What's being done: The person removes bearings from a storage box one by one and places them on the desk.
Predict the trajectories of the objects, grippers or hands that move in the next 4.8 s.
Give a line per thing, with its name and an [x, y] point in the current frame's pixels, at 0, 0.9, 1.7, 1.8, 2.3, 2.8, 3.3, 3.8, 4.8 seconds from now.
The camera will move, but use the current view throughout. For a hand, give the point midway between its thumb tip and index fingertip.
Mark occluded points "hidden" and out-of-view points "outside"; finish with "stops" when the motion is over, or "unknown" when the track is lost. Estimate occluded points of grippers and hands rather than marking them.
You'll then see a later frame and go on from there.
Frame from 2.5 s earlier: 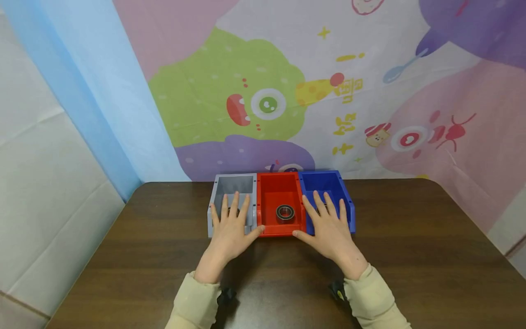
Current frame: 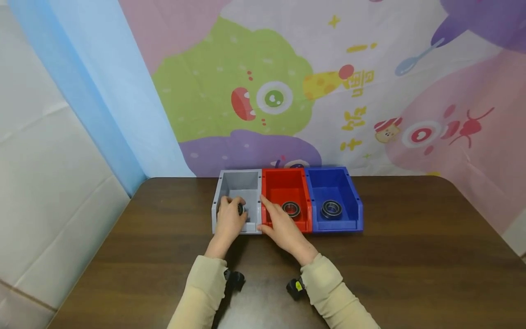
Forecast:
black and silver ball bearing: [239, 209] [241, 210] [235, 218] [233, 219] [224, 232] [220, 247] [221, 255] [221, 259] [220, 262]
left hand: [244, 205] [244, 206] [240, 212] [239, 214] [230, 229] [228, 245] [227, 255] [226, 259] [224, 260]

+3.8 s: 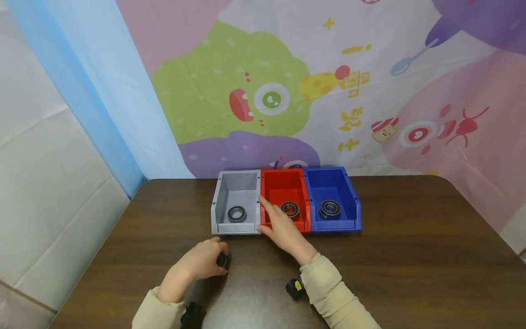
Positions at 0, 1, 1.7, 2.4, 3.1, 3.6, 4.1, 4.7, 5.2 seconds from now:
left hand: [225, 260] [223, 260] [223, 261] [238, 226] [244, 202] [246, 207] stops

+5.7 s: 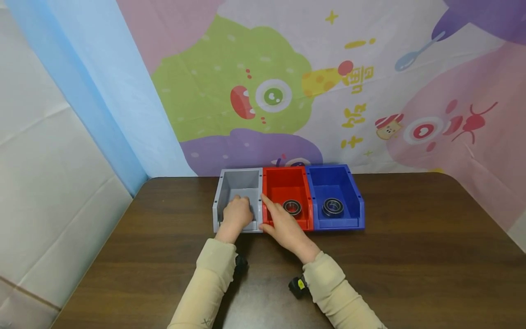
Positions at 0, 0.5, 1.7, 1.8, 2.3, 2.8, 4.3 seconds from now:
black and silver ball bearing: hidden hidden [245, 208] [245, 209] [245, 206] [244, 206] [247, 245]
left hand: [247, 206] [248, 204] [247, 206] [247, 207] [247, 202] [246, 202] [249, 243]

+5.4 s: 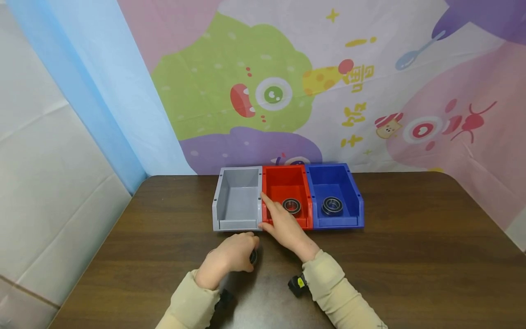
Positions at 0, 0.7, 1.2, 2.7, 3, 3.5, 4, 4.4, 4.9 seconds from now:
left hand: [250, 256] [251, 254] [252, 254] [259, 215] stops
right hand: [257, 207] [258, 207] [258, 206] [275, 202] [276, 207] [278, 208] [278, 204] [276, 204] [272, 203]

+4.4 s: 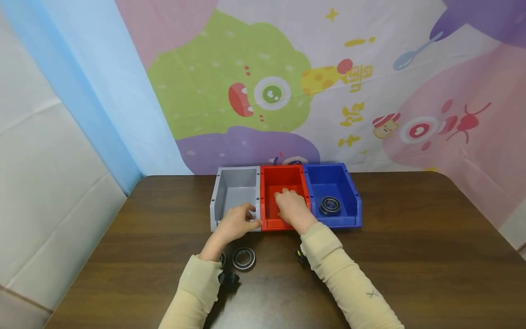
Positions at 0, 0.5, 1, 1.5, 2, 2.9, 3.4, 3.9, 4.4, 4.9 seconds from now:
black and silver ball bearing: hidden [281, 205] [281, 204] [282, 206] [282, 209] [281, 223] [279, 234] [276, 244] [276, 251] [275, 255]
right hand: [274, 204] [270, 204] [269, 202] [270, 207] [273, 210] [272, 223] [269, 232] [267, 242] [269, 250] [268, 254]

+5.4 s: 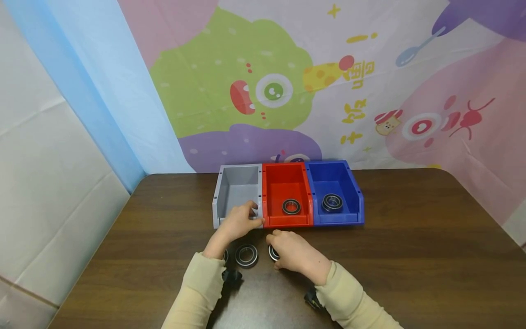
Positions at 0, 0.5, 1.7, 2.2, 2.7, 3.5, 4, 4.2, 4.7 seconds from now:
right hand: [271, 253] [271, 253] [270, 253] [269, 253] [267, 253] [265, 247] [270, 221] [272, 210] [271, 206]

